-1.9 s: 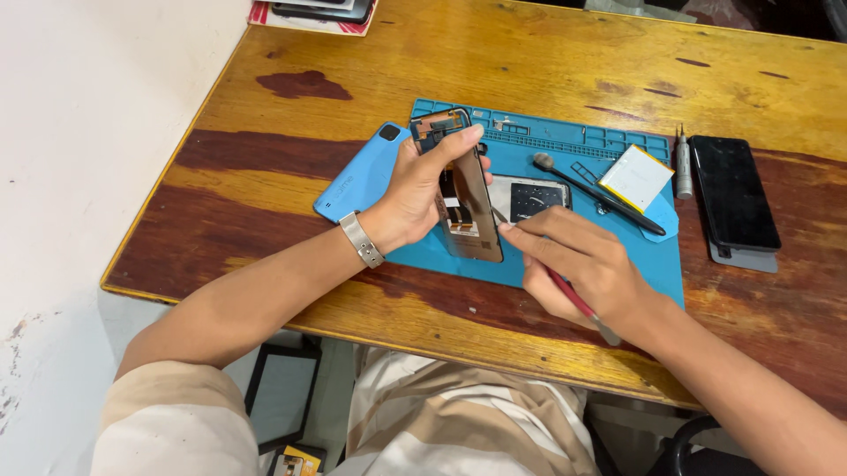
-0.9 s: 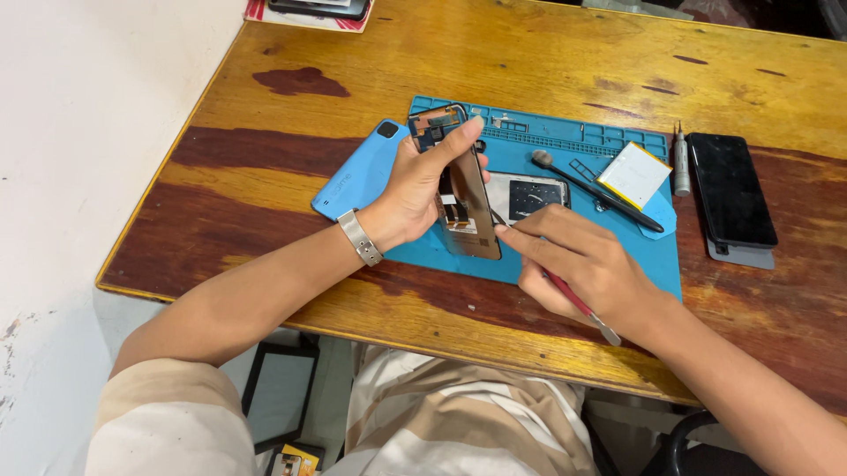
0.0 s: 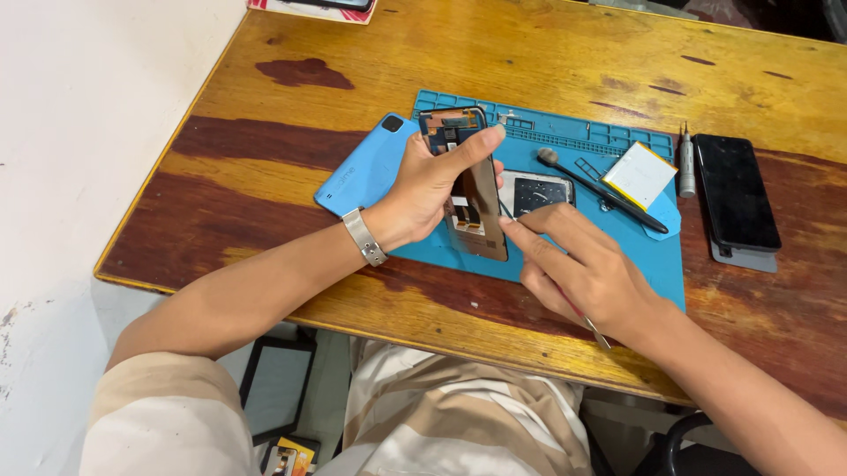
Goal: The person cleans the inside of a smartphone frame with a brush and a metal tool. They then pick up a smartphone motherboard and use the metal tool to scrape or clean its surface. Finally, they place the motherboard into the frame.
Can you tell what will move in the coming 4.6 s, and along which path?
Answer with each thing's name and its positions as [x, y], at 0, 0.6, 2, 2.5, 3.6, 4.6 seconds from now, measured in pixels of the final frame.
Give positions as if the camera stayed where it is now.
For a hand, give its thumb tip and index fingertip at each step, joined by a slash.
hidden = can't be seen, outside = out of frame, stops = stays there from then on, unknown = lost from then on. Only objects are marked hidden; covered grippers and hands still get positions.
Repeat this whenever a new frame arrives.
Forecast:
phone display panel with flex cable: [466, 186] [466, 188] [469, 189] [475, 193] [466, 183] [442, 117]
red-handled metal scraper tool: [564, 291] [567, 286] [610, 300] [601, 296] [607, 301] [653, 231]
left hand: [493, 136]/[487, 144] [492, 132]/[488, 140] [498, 139]/[487, 147] [509, 159]/[503, 164] [485, 128]/[480, 147] [408, 55]/[453, 58]
right hand: [530, 263]/[506, 222] [535, 269]/[512, 224] [549, 270]/[520, 256] [557, 261]/[522, 246] [550, 275]/[521, 271] [607, 176]/[607, 209]

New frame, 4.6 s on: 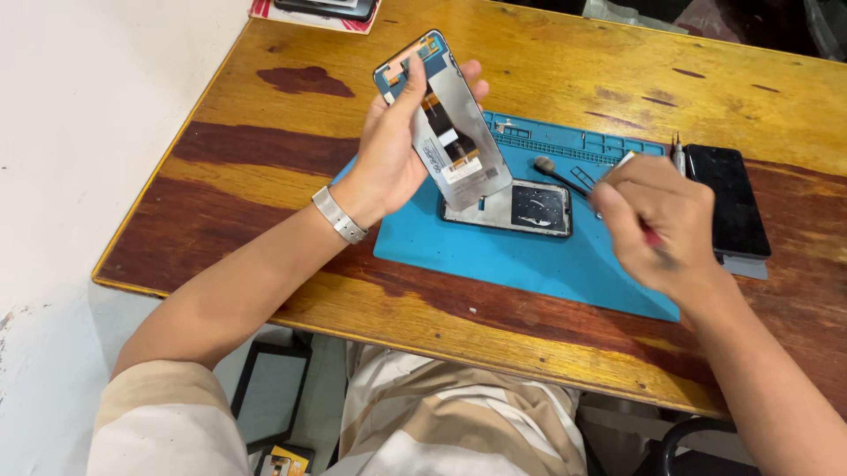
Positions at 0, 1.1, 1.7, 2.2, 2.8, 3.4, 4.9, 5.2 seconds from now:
phone display panel with flex cable: [442, 122] [485, 161] [614, 168] [668, 183] [637, 199] [602, 218] [572, 213] [573, 214]
smartphone frame: [508, 208] [508, 208] [508, 208] [526, 199] [511, 152] [519, 173] [538, 204] [539, 209]
red-handled metal scraper tool: [648, 235] [595, 241] stops
left hand: [410, 61]/[454, 64] [416, 112]/[462, 81] [545, 246]/[533, 160] [506, 240]/[514, 143] [502, 156]/[515, 144] [495, 183]/[539, 154] [537, 277]/[541, 193] [539, 286]/[540, 198]
right hand: [603, 181]/[603, 213] [521, 253]/[545, 189] [682, 163]/[662, 121] [711, 158]/[673, 104] [672, 171]/[644, 116] [619, 196]/[607, 137] [572, 223]/[590, 146] [567, 226]/[588, 146]

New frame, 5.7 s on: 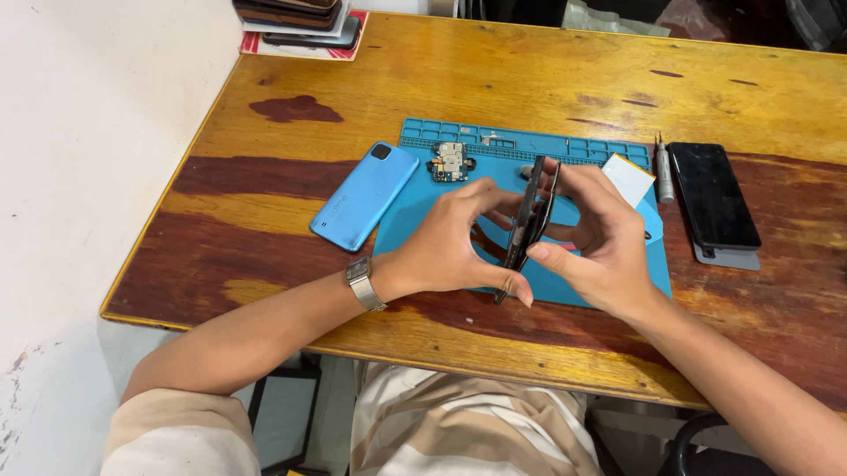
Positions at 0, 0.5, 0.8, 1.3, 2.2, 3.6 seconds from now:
phone display panel with flex cable: [537, 225] [530, 231] [530, 226] [504, 250] [476, 178] hidden
smartphone frame: [521, 227] [522, 234] [522, 229] [503, 213] [470, 185] [480, 163]
left hand: [526, 306]/[527, 207] [527, 316]/[520, 219] [535, 315]/[525, 224] [486, 266]/[546, 227] [473, 162]/[493, 159] [483, 171]/[478, 144]
right hand: [529, 252]/[547, 163] [519, 265]/[538, 162] [509, 276]/[534, 170] [531, 234]/[528, 210] [510, 259]/[528, 195] [555, 252]/[564, 242]

